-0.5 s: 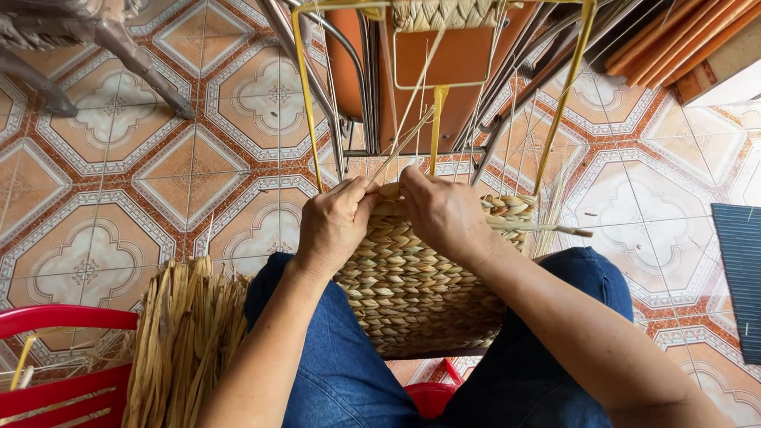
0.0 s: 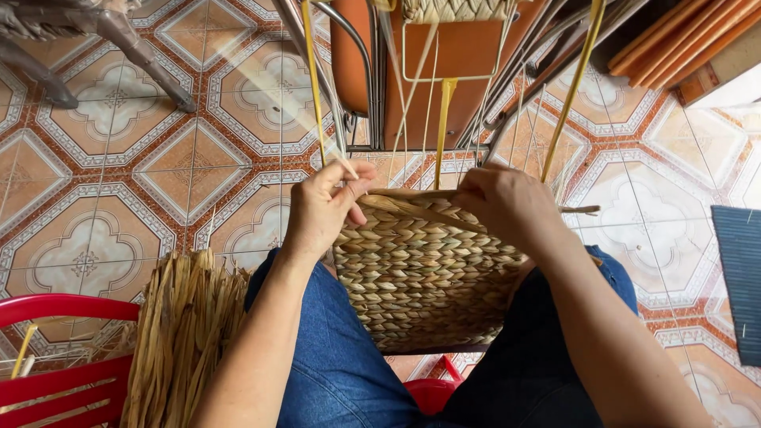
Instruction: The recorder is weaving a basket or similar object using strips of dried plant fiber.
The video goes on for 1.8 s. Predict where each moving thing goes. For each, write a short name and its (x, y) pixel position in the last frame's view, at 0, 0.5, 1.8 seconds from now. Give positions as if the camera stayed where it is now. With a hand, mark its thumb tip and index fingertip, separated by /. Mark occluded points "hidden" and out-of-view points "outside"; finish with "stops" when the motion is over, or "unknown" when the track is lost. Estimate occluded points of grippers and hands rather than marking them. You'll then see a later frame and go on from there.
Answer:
dried fiber weaving strip: (458, 219) (511, 202) (439, 212)
thin pale string: (341, 159) (352, 146) (349, 129)
left hand: (369, 183)/(373, 178) (376, 189)/(376, 187) (377, 166)/(372, 169)
right hand: (457, 197)/(468, 197) (426, 203)/(428, 198) (453, 206)/(476, 205)

